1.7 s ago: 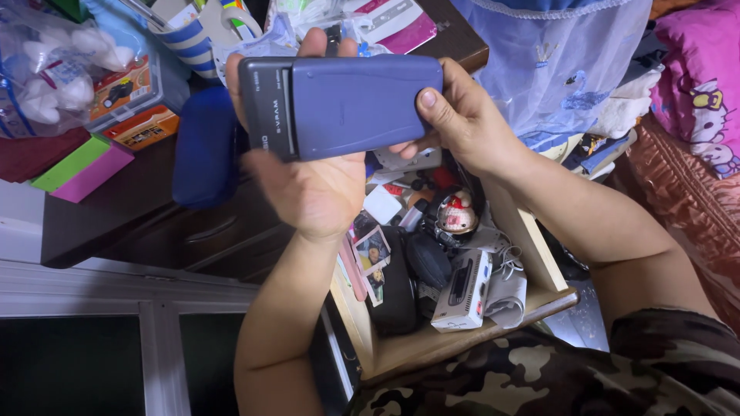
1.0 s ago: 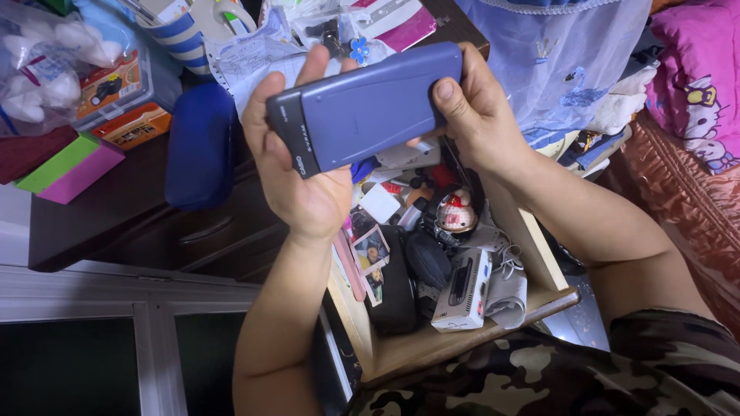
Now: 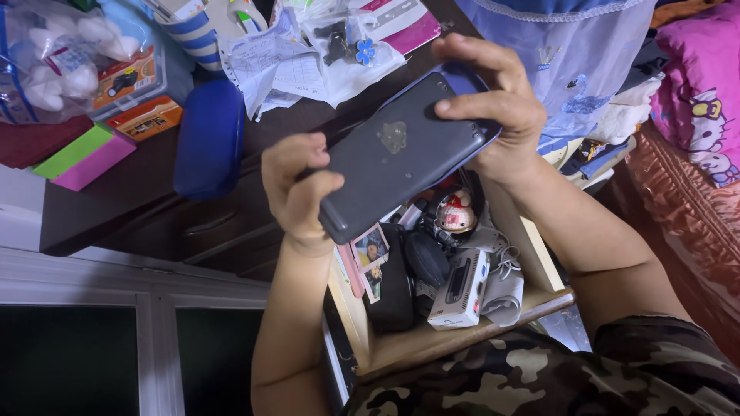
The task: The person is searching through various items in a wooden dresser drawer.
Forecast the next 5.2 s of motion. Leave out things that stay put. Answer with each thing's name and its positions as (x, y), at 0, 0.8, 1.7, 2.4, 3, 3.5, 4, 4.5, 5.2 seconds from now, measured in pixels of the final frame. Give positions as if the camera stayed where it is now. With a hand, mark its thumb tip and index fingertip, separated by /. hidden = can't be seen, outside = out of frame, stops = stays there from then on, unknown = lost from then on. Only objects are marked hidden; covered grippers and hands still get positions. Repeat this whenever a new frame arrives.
calculator with blue slide cover: (402, 150) (398, 142) (122, 185) (103, 181) stops
folded paper receipt with perforated edges: (399, 149) (399, 149) (399, 149) (378, 133) (390, 122) (379, 133) (377, 147) (371, 151) (377, 123)
left hand: (362, 177)/(338, 174) (354, 191)/(340, 182) (75, 223)/(37, 228) (106, 218)/outside (395, 144)/(363, 94) (377, 143)/(366, 123) (385, 158)/(357, 117) (385, 161)/(355, 119) (358, 161)/(321, 117)
right hand: (424, 131)/(441, 111) (426, 114)/(486, 23) (430, 98)/(444, 42) (405, 181)/(388, 169) (408, 109)/(412, 91) (406, 138)/(408, 135) (396, 180)/(406, 162) (392, 190)/(385, 146) (428, 102)/(437, 92)

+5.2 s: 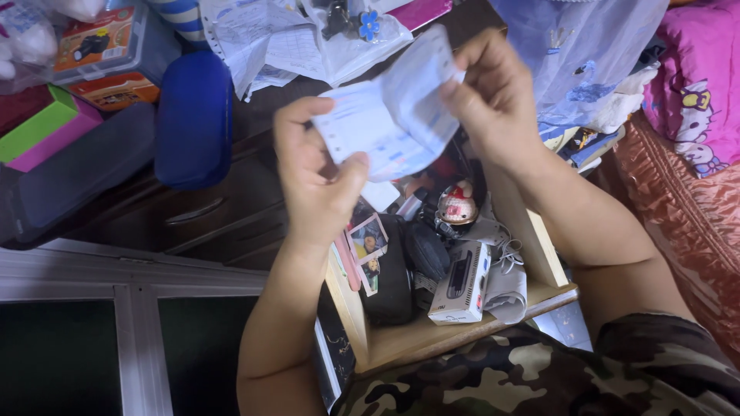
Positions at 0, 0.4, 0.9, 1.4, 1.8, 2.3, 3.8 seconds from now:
folded paper receipt with perforated edges: (391, 116) (384, 96) (359, 105) (253, 51) (272, 60) stops
blue cloth with white lettering: (343, 152) (343, 152) (343, 152) (343, 152) (343, 152) (341, 130) (384, 116)
left hand: (366, 155)/(329, 107) (342, 151)/(280, 104) (369, 157)/(381, 128) (339, 142)/(331, 108) (310, 150)/(313, 118) (319, 143)/(305, 89) (310, 127)/(345, 128)
right hand: (442, 93)/(452, 83) (465, 71)/(479, 66) (412, 107)/(400, 88) (292, 55)/(267, 45) (338, 87)/(276, 43) (393, 172)/(370, 173) (443, 25)/(430, 43)

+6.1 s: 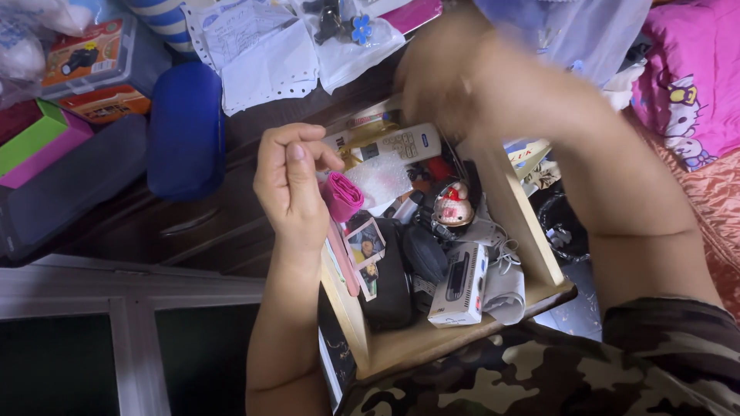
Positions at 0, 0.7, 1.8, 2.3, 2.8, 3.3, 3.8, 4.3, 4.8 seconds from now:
clear bubble wrap pouch: (379, 179) (406, 138) (391, 131) (396, 128) (385, 163) (379, 155) (383, 161) (383, 152) (384, 162)
left hand: (296, 142)/(316, 135) (367, 157)/(351, 121) (392, 188)/(379, 131) (381, 181)/(382, 144) (359, 156)/(361, 135) (352, 152)/(364, 167) (349, 150)/(358, 174) (377, 168)/(371, 142) (360, 169)/(360, 147)
right hand: (435, 164)/(408, 152) (400, 104)/(406, 109) (405, 114)/(394, 68) (424, 80)/(417, 72) (397, 187)/(371, 156) (397, 135)/(408, 143) (397, 165)/(401, 150) (393, 151)/(403, 147) (402, 131)/(396, 138)

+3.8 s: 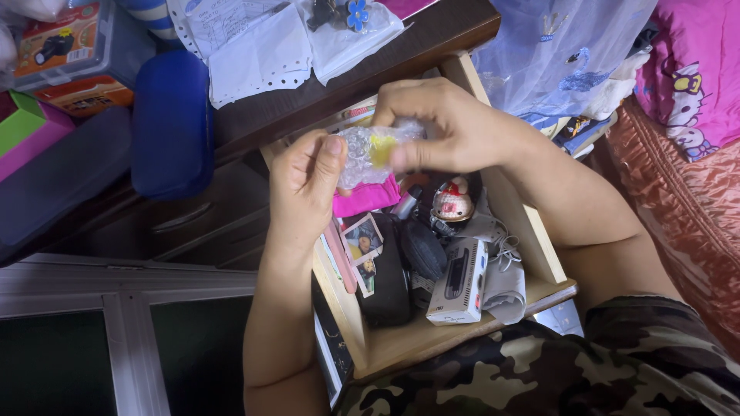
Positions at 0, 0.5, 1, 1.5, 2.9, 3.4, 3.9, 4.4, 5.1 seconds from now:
clear bubble wrap pouch: (372, 153) (373, 144) (374, 153) (377, 145) (338, 133) (334, 116) (352, 58) (335, 55) (286, 162)
yellow clip with metal ring: hidden hidden hidden hidden hidden hidden (385, 114) (401, 148) (403, 130)
yellow clip with metal ring: hidden hidden hidden hidden hidden hidden (352, 92) (383, 145) hidden
left hand: (337, 141)/(348, 166) (366, 160)/(360, 133) (350, 161)/(349, 138) (347, 151)/(343, 154) (275, 143)/(271, 138) (288, 118)/(271, 85) outside/(282, 2) outside (222, 103)/(264, 98)
right hand: (387, 157)/(392, 141) (383, 142)/(394, 137) (392, 120)/(387, 128) (391, 140)/(384, 116) (400, 111)/(382, 72) (401, 147)/(369, 120) (410, 139)/(382, 121) (440, 61)/(362, 112) (408, 116)/(371, 102)

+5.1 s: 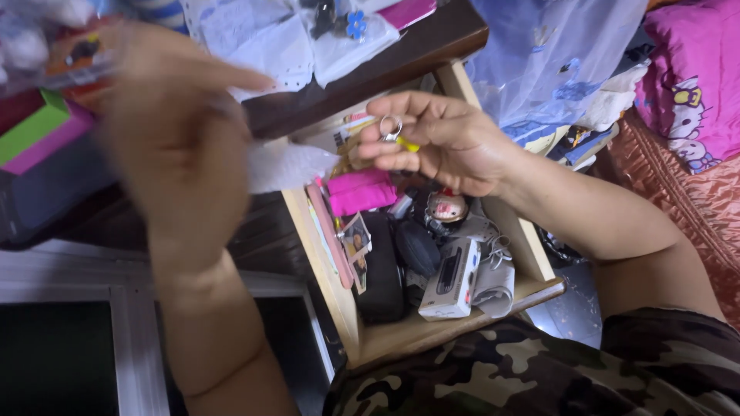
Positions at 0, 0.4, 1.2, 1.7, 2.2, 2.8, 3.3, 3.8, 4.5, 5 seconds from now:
clear bubble wrap pouch: (287, 165) (282, 226) (297, 225) (300, 220) (298, 219) (295, 218) (296, 218) (296, 218) (368, 185) (398, 201)
yellow clip with metal ring: (400, 139) (416, 111) (421, 90) (429, 103) (438, 95) (447, 93) (460, 119) (451, 114) (454, 110) (446, 98)
left hand: (231, 111)/(268, 106) (351, 246)/(349, 243) (342, 271)/(349, 243) (342, 253)/(350, 222) (348, 244)/(352, 221) (344, 254)/(350, 239) (346, 259)/(353, 234) (350, 247)/(353, 236) (375, 79)/(356, 57) (358, 85)/(354, 57)
right hand: (404, 126)/(370, 113) (426, 103)/(406, 87) (441, 87)/(429, 77) (443, 92)/(435, 77) (450, 89)/(440, 61) (454, 69)/(446, 57) (481, 51)/(440, 57) (478, 66)/(441, 54) (452, 77)/(442, 69) (456, 137)/(446, 76)

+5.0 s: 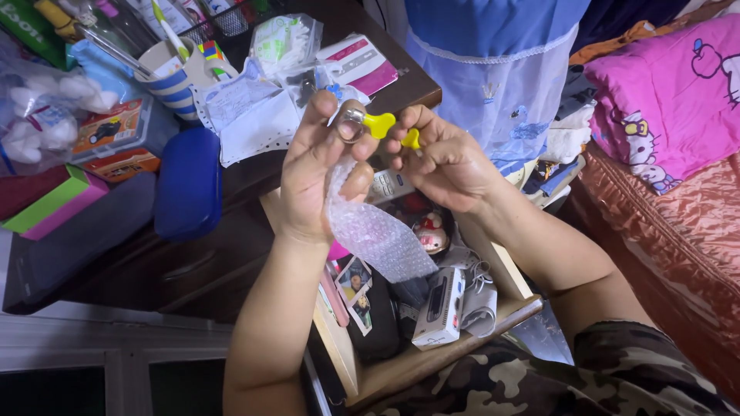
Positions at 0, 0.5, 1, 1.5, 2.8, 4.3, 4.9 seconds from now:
clear bubble wrap pouch: (376, 231) (376, 236) (381, 237) (382, 232) (377, 197) (382, 145) (397, 173)
yellow clip with metal ring: (410, 140) (410, 128) (413, 127) (402, 136) (405, 148) (418, 124) (424, 116)
yellow clip with metal ring: (371, 122) (383, 132) (390, 137) (391, 144) (410, 136) (410, 126) (417, 118)
left hand: (331, 138)/(326, 117) (346, 138)/(343, 116) (362, 138)/(358, 123) (365, 138)/(357, 126) (323, 129)/(315, 127) (369, 149)/(370, 121) (391, 163)/(387, 133)
right hand: (424, 171)/(408, 123) (409, 154)/(404, 116) (409, 147)/(404, 103) (414, 167)/(394, 117) (419, 143)/(407, 135) (427, 123)/(418, 115) (429, 118)/(420, 111)

